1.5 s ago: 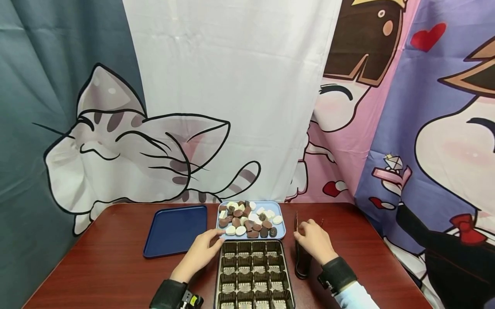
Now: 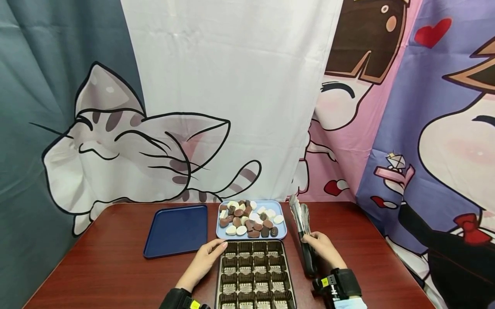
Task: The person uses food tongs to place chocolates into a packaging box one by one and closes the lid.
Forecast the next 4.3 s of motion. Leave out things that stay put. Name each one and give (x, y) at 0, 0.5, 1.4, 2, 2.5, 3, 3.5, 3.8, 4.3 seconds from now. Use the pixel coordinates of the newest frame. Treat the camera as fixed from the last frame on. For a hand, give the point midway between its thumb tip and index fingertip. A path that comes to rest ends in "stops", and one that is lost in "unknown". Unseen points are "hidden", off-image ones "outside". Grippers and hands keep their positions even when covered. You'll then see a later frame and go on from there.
metal tongs with black handle: (305, 238) (309, 229) (311, 224) (310, 218) (309, 220) (310, 221) (305, 222) (292, 229) (273, 245)
white oval chocolate: (278, 220) (278, 220) (278, 220) (278, 220) (277, 218) (275, 217) (264, 215) (248, 227) (230, 252)
right hand: (299, 240) (303, 232) (298, 228) (295, 222) (295, 223) (296, 223) (288, 223) (273, 231) (256, 244)

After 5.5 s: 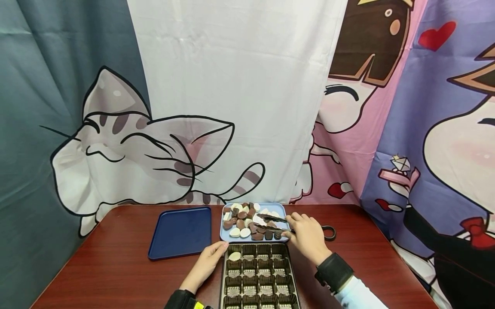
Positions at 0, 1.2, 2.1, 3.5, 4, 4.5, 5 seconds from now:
metal tongs with black handle: (295, 227) (298, 221) (299, 220) (295, 251) (295, 246) (292, 234) (286, 232)
dark round chocolate: hidden (267, 218) (264, 213) (252, 254) stops
right hand: (278, 227) (284, 223) (283, 220) (277, 252) (277, 246) (275, 235) (272, 235)

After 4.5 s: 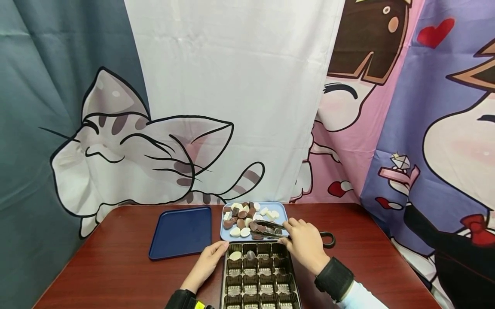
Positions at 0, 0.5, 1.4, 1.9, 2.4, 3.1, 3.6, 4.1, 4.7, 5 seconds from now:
metal tongs with black handle: (292, 233) (286, 231) (287, 230) (290, 228) (299, 234) (310, 254) (313, 251) (314, 242) (308, 232) (306, 232)
brown square chocolate: (254, 226) (254, 226) (255, 225) (257, 221) (259, 225) (264, 246) (263, 254) stops
right hand: (275, 235) (272, 235) (273, 233) (275, 232) (283, 237) (295, 258) (294, 254) (297, 245) (291, 234) (289, 235)

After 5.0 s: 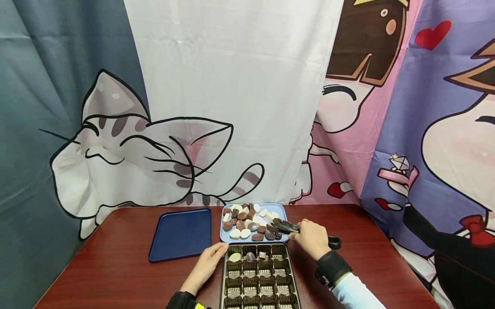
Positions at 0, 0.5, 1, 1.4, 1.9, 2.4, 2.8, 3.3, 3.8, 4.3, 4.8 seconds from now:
metal tongs with black handle: (306, 233) (304, 234) (306, 231) (308, 233) (313, 248) (317, 256) (318, 255) (313, 248) (306, 237) (299, 234) (297, 235)
brown round chocolate: (271, 227) (273, 225) (273, 222) (273, 221) (274, 234) (276, 245) (278, 255) stops
right hand: (288, 236) (287, 237) (290, 234) (291, 234) (294, 248) (297, 255) (299, 254) (295, 250) (289, 241) (282, 237) (281, 238)

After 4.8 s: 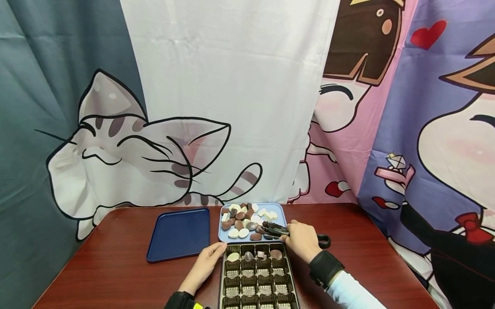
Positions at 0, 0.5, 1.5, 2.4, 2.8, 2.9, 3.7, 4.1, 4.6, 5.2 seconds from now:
metal tongs with black handle: (295, 234) (293, 234) (284, 241) (277, 263) (278, 262) (280, 258) (305, 232) (301, 234) stops
brown oval chocolate: (260, 229) (259, 229) (246, 233) (232, 270) (231, 274) stops
right hand: (279, 238) (278, 237) (267, 243) (259, 267) (260, 264) (263, 259) (288, 236) stops

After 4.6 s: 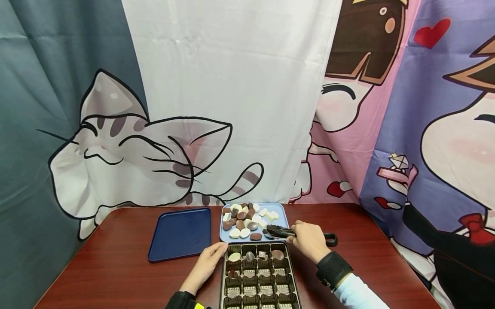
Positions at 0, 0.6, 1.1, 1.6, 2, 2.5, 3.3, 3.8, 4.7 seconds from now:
metal tongs with black handle: (301, 235) (301, 234) (300, 231) (292, 243) (289, 261) (288, 262) (289, 232) (288, 234) (287, 235)
dark oval chocolate: (268, 233) (268, 228) (265, 225) (252, 239) (246, 263) (248, 272) stops
right hand: (285, 239) (286, 238) (284, 234) (275, 247) (269, 263) (268, 264) (275, 239) stops

